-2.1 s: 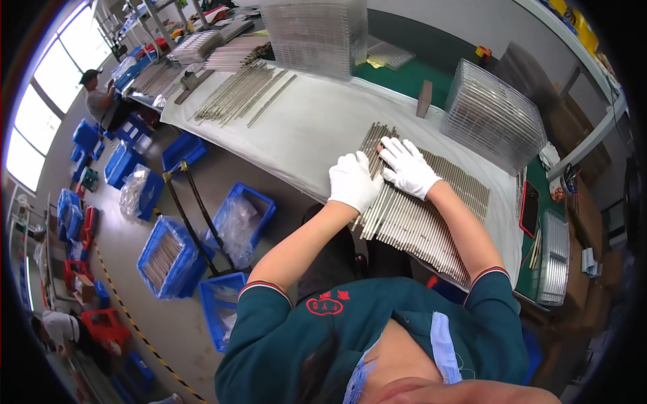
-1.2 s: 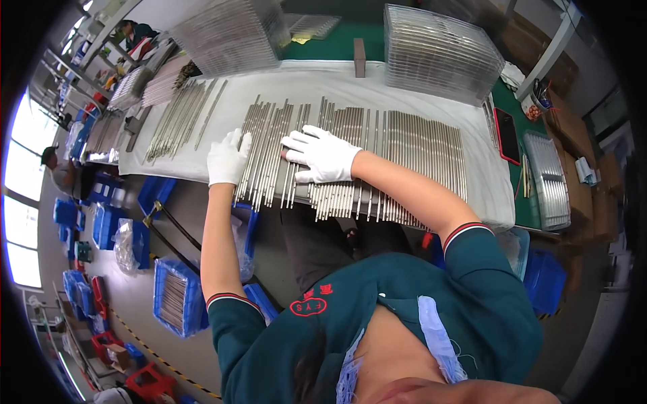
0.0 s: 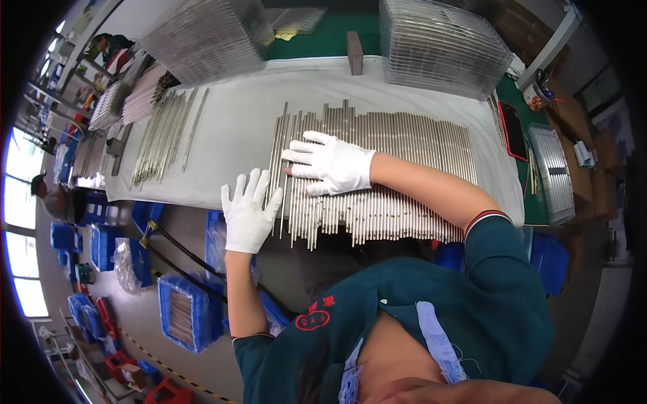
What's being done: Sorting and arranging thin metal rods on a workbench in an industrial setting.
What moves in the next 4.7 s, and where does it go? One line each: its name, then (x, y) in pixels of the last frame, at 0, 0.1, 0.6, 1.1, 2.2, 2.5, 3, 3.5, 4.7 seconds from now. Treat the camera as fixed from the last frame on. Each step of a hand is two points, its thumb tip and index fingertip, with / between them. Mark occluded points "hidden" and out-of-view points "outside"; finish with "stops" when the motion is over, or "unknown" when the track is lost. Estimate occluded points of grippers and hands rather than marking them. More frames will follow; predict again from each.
left hand: (278, 195)/(264, 172) (276, 194)/(262, 173) (324, 254)/(305, 213) (328, 240)/(315, 196) (369, 248)/(365, 207) (409, 242)/(410, 203) (430, 249)/(440, 213) (466, 253)/(480, 230) (371, 232)/(364, 190)
right hand: (308, 192)/(289, 166) (301, 191)/(280, 166) (325, 160)/(309, 136) (287, 78)/(269, 98) (381, 51)/(356, 69) (387, 69)/(366, 86) (416, 68)/(391, 83) (449, 75)/(427, 86) (502, 128)/(484, 119)

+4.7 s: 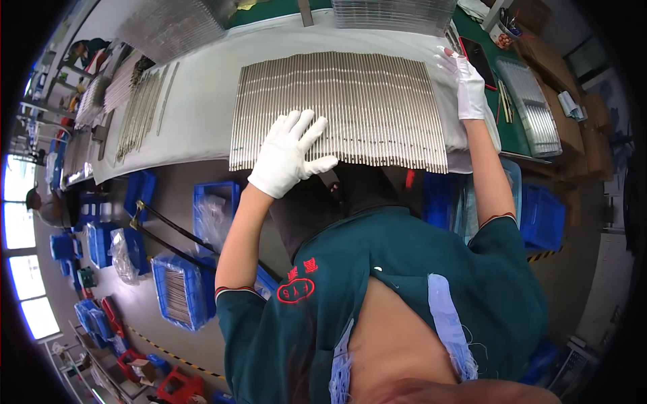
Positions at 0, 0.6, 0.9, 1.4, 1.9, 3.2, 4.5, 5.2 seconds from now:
left hand: (333, 160)/(320, 119) (232, 87)/(219, 78) (222, 93)/(210, 83) (227, 91)/(214, 80) (224, 91)/(214, 82) (238, 105)/(239, 95) (217, 104)/(214, 99) (218, 112)/(214, 102)
right hand: (461, 54)/(444, 51) (468, 59)/(456, 56) (466, 54)/(454, 52) (465, 53)/(453, 53) (460, 54)/(449, 54) (457, 66)/(445, 64) (428, 32)/(416, 35) (412, 44)/(404, 40)

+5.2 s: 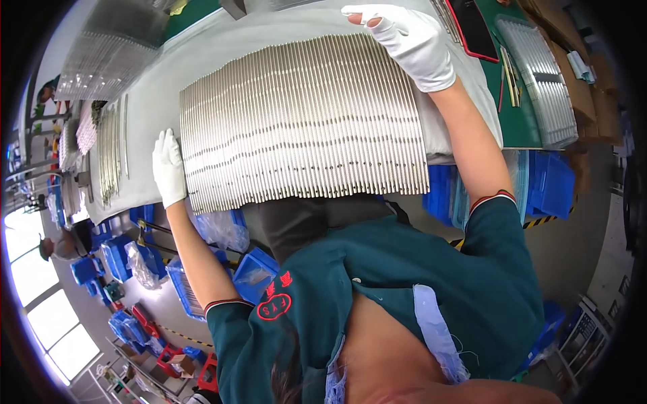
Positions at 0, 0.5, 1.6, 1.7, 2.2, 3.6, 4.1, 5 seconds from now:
batch of thin metal rods: (303, 116) (303, 116) (303, 116) (303, 116) (303, 116) (289, 118) (296, 117) (301, 117)
left hand: (173, 142)/(168, 130) (147, 153)/(152, 138) (300, 235)/(298, 230) (295, 231)/(293, 226) (216, 217)/(231, 204) (207, 200)/(221, 202) (167, 223)/(183, 217) (196, 133)/(181, 119)
right hand: (364, 24)/(357, 15) (378, 9)/(371, 7) (427, 1)/outside (428, 2)/outside (429, 12)/(413, 9) (434, 17)/(416, 19) (416, 20)/(400, 21) (459, 13)/outside

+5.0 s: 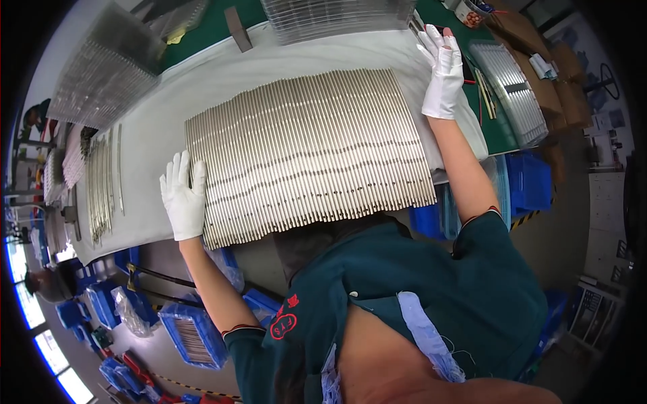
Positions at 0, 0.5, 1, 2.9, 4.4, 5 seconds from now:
right hand: (445, 45)/(442, 30) (434, 50)/(438, 31) (433, 49)/(435, 28) (430, 49)/(429, 28) stops

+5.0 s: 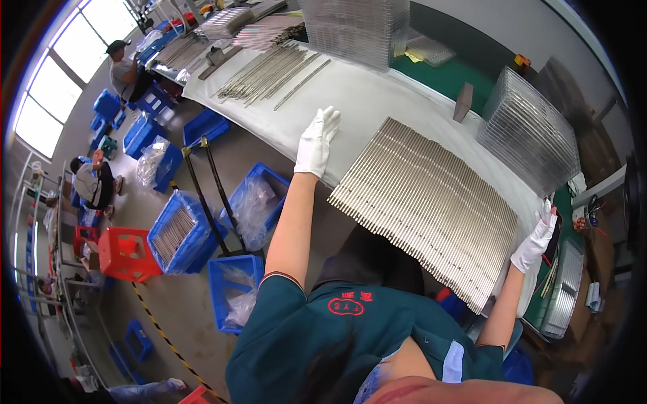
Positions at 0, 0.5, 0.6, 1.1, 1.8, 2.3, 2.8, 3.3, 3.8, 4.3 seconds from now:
left hand: (312, 112)/(329, 108) (297, 112)/(321, 107) (314, 120)/(318, 104) (262, 118)/(304, 104) (276, 112)/(301, 105) (271, 112)/(300, 104) (278, 112)/(300, 105) (288, 110)/(304, 104) (275, 112)/(304, 103) (302, 116)/(302, 104)
right hand: (544, 221)/(553, 208) (545, 222)/(554, 210) (545, 221)/(554, 209) (545, 221)/(559, 213) (549, 227)/(568, 223) (547, 224)/(565, 220) unknown

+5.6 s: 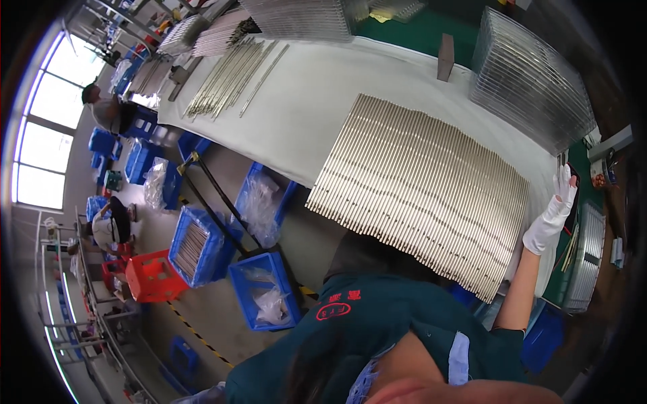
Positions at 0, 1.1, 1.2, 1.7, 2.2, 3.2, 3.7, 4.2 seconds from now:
left hand: (291, 270)/(301, 283) (306, 303)/(312, 310) (307, 305)/(312, 311) (313, 306)/(317, 309) (317, 295)/(322, 294) (412, 180)/(415, 143) (382, 159)/(386, 127) (394, 169)/(394, 134)

